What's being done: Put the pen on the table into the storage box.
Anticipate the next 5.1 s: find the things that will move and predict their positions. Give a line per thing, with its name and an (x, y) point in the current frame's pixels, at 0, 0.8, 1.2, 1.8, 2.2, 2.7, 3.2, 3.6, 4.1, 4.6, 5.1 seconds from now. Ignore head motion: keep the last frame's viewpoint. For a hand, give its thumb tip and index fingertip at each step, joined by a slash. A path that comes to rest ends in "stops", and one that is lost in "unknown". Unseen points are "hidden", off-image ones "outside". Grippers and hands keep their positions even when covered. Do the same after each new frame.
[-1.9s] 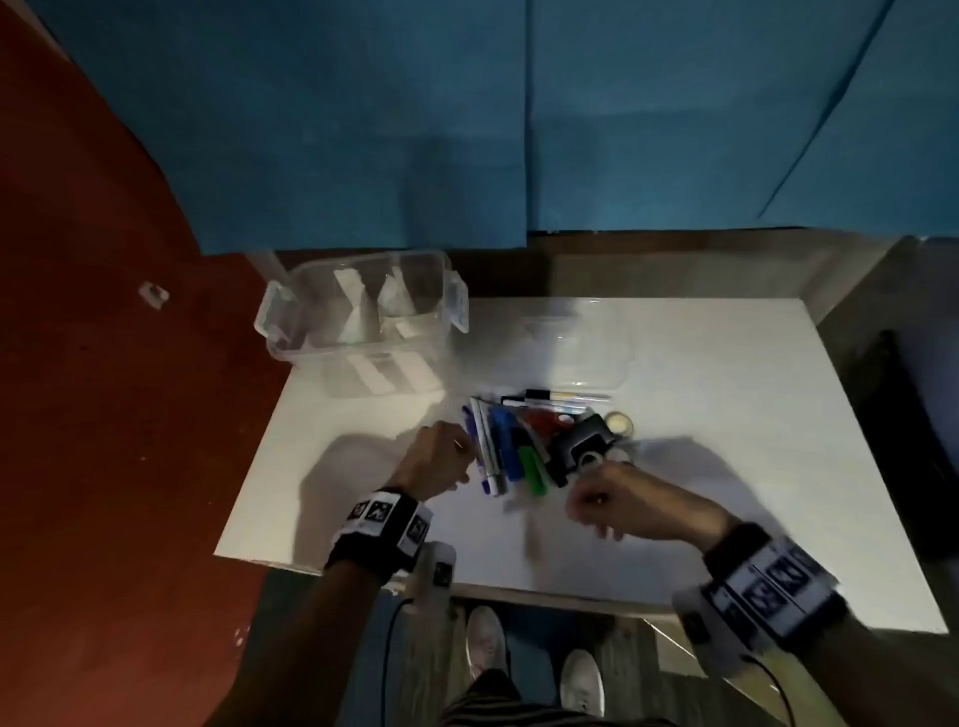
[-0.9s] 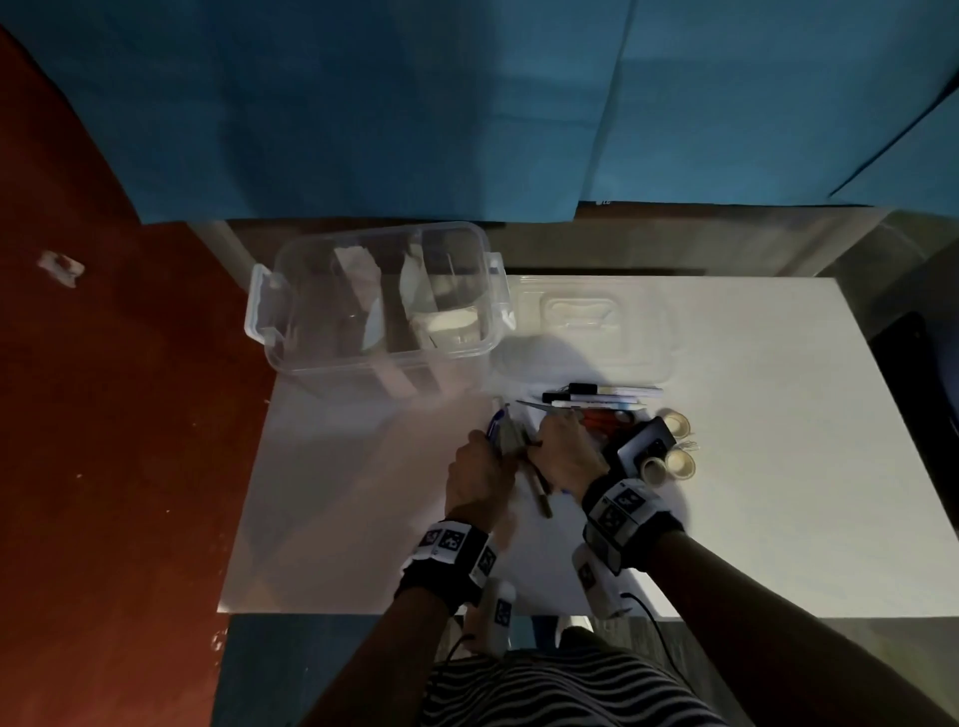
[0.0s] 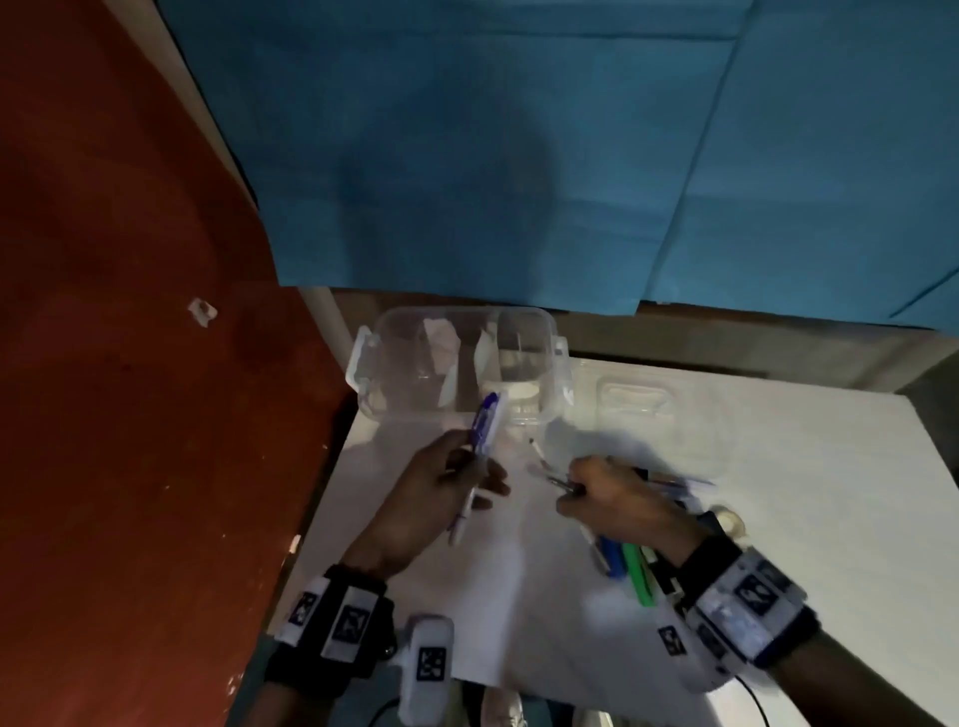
blue and white pen: (475, 457) (412, 354) (402, 344) hidden hidden hidden hidden hidden hidden hidden hidden
silver-white pen: (560, 483) (485, 332) (430, 344) hidden hidden hidden hidden hidden hidden hidden hidden
blue highlighter: (611, 556) (611, 556) (611, 556) (611, 556) (623, 545) (587, 556) (612, 544) (584, 503) (589, 531) (436, 414) (450, 395)
green highlighter: (637, 571) (637, 571) (637, 571) (637, 571) (637, 571) (637, 571) (626, 566) (598, 524) (586, 478) (481, 348) (458, 374)
white marker with black cap: (645, 486) (645, 486) (645, 486) (645, 486) (645, 486) (645, 486) (694, 485) (625, 474) (608, 461) (653, 383) (500, 322)
left hand: (479, 462)/(490, 445) (424, 361)/(424, 346) (410, 352)/(401, 343) (584, 489)/(593, 498) (623, 517)/(599, 511) (595, 543)/(578, 543) (635, 561)/(600, 543) (610, 511)/(588, 524) (595, 502)/(597, 481) (472, 367)/(472, 376) (462, 367)/(442, 376)
right hand: (560, 502)/(578, 502) (477, 349)/(469, 356) (425, 351)/(429, 357) (638, 473)/(632, 484) (647, 518)/(651, 530) (633, 523)/(630, 519) (692, 494)/(698, 497) (638, 489)/(636, 484) (619, 480)/(617, 468) (647, 394)/(653, 388) (488, 335)/(491, 349)

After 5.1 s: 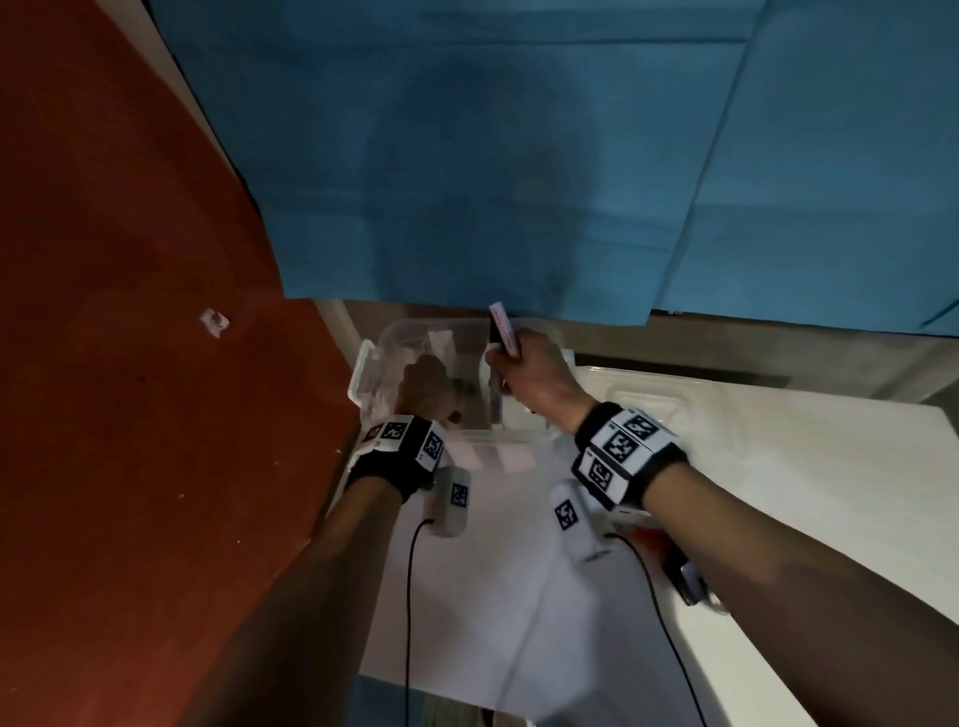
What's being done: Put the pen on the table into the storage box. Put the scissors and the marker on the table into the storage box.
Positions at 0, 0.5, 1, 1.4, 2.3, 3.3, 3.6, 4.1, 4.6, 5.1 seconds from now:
blue highlighter: (453, 414) (461, 396) hidden hidden hidden hidden hidden hidden hidden hidden
white marker with black cap: (503, 337) (492, 340) (474, 382) hidden hidden hidden hidden hidden hidden hidden
black-capped white marker and pen: (678, 507) (678, 507) (678, 507) (678, 507) (669, 482) (553, 319) (478, 339) (462, 337) (463, 339) (469, 386)
red-handled scissors: (647, 538) (647, 538) (647, 538) (647, 538) (623, 527) (497, 360) hidden hidden hidden hidden
left hand: (466, 382)/(445, 390) (457, 354)/(462, 349) (451, 359)/(456, 351) (618, 436)/(642, 446) (601, 539)/(596, 525) (494, 366)/(498, 360) (401, 374)/(415, 359) (411, 376)/(423, 372) (430, 402)/(421, 376) (437, 391)/(434, 390)
right hand: (491, 351)/(494, 366) (472, 355)/(484, 370) (468, 357)/(475, 372) (654, 440)/(658, 455) (676, 509)/(676, 501) (536, 343)/(542, 351) (470, 353)/(477, 365) (461, 332)/(467, 353) (454, 343)/(465, 358) (460, 373)/(468, 378)

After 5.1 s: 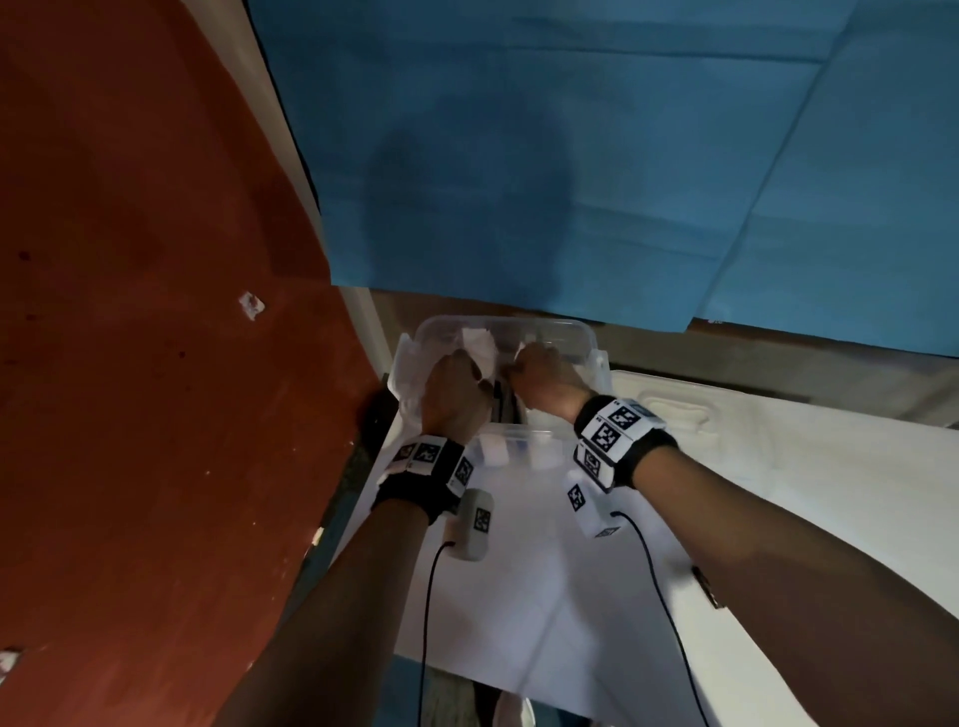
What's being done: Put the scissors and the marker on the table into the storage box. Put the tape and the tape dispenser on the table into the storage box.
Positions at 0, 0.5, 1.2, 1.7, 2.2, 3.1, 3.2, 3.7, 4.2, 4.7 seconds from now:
black tape dispenser: (707, 586) (707, 586) (727, 551) (694, 555) (638, 417) (539, 340) (550, 344) (539, 384) stops
small tape roll: hidden hidden (795, 548) (790, 590) (715, 427) hidden hidden hidden hidden hidden
small tape roll: (780, 600) (780, 600) (780, 600) (782, 605) (690, 435) hidden hidden hidden hidden hidden
small tape roll: (751, 601) (751, 601) (751, 601) (751, 601) (751, 601) (751, 601) (751, 601) (751, 601) (732, 530) (584, 355)
left hand: (484, 381)/(480, 380) (682, 453)/(681, 457) (771, 558)/(725, 555) (726, 565)/(711, 567) (670, 425)/(663, 439) (564, 330)/(545, 317) (574, 332)/(547, 328) (676, 366)/(671, 364) (698, 472)/(706, 473) (570, 436)/(564, 402)
right hand: (507, 366)/(511, 372) (704, 449)/(699, 467) (794, 558)/(782, 550) (785, 610)/(790, 611) (692, 441)/(697, 433) (614, 369)/(615, 350) (652, 377)/(650, 364) (768, 551)/(764, 537) (718, 546)/(722, 534) (577, 370)/(574, 355)

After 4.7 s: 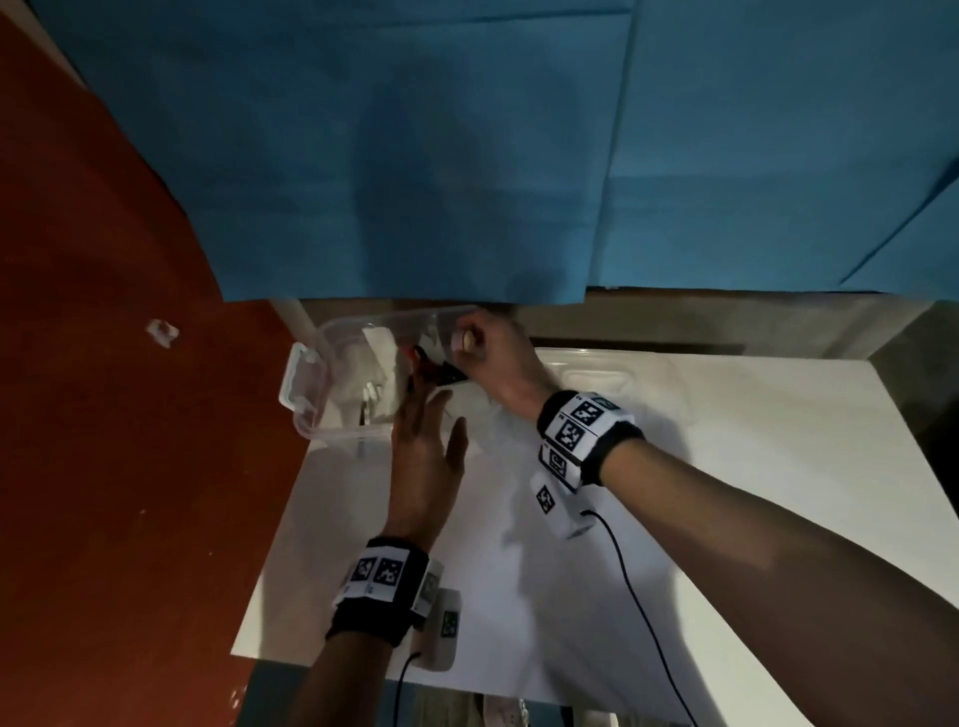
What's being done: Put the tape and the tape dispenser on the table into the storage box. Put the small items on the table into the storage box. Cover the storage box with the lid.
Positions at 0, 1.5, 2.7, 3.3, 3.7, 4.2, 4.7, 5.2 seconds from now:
metal paper clip: hidden hidden hidden hidden (612, 462) (511, 394) hidden hidden
metal paper clip: (642, 513) (642, 513) (642, 513) (634, 484) (629, 464) (527, 394) hidden hidden
left hand: (461, 423)/(453, 391) (572, 493)/(579, 468) (588, 502)/(600, 497) (623, 522)/(615, 523) (601, 468)/(614, 470) (506, 389)/(522, 389) (497, 405)/(506, 409) (535, 488)/(550, 446)
right hand: (463, 356)/(458, 341) (716, 511)/(699, 500) (668, 532)/(673, 548) (630, 523)/(627, 526) (642, 480)/(634, 483) (547, 396)/(527, 399) (596, 406)/(582, 419) (695, 503)/(669, 493)

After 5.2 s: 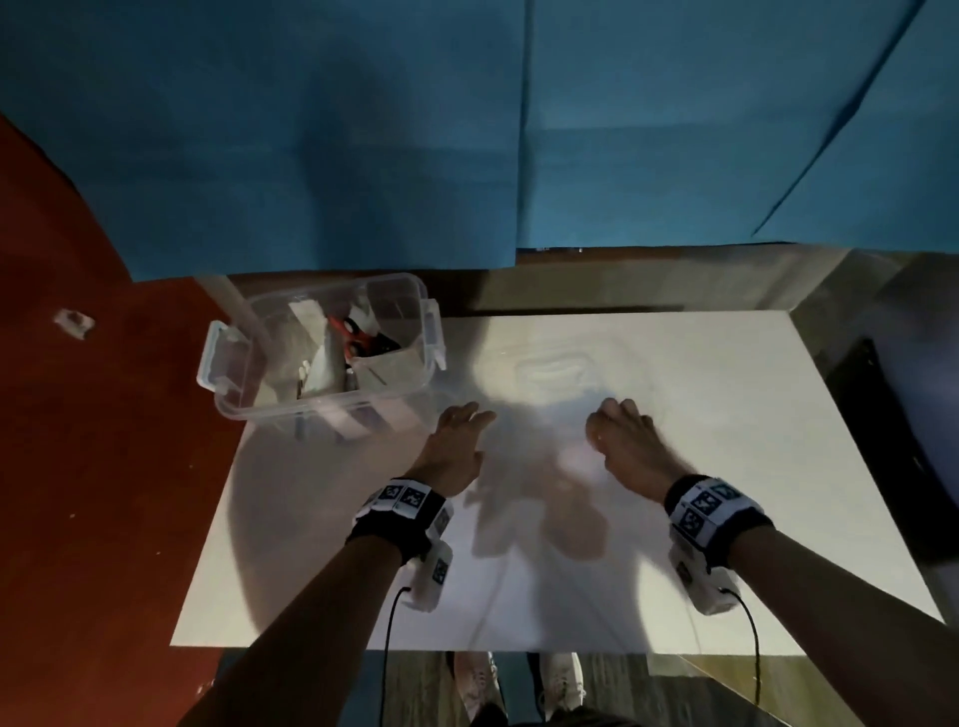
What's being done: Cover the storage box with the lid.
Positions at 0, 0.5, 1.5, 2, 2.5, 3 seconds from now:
clear plastic box lid: (551, 375) (590, 339) (335, 341) (330, 343) (335, 344) (327, 335)
left hand: (476, 452)/(490, 411) (483, 336)/(490, 344) (229, 359)/(232, 365) (227, 357)/(231, 356) (234, 344)/(245, 349) (265, 240)/(277, 238)
right hand: (627, 452)/(603, 445) (696, 306)/(706, 279) (418, 313)/(425, 320) (404, 309)/(423, 317) (422, 320)/(440, 324) (423, 307)/(441, 333)

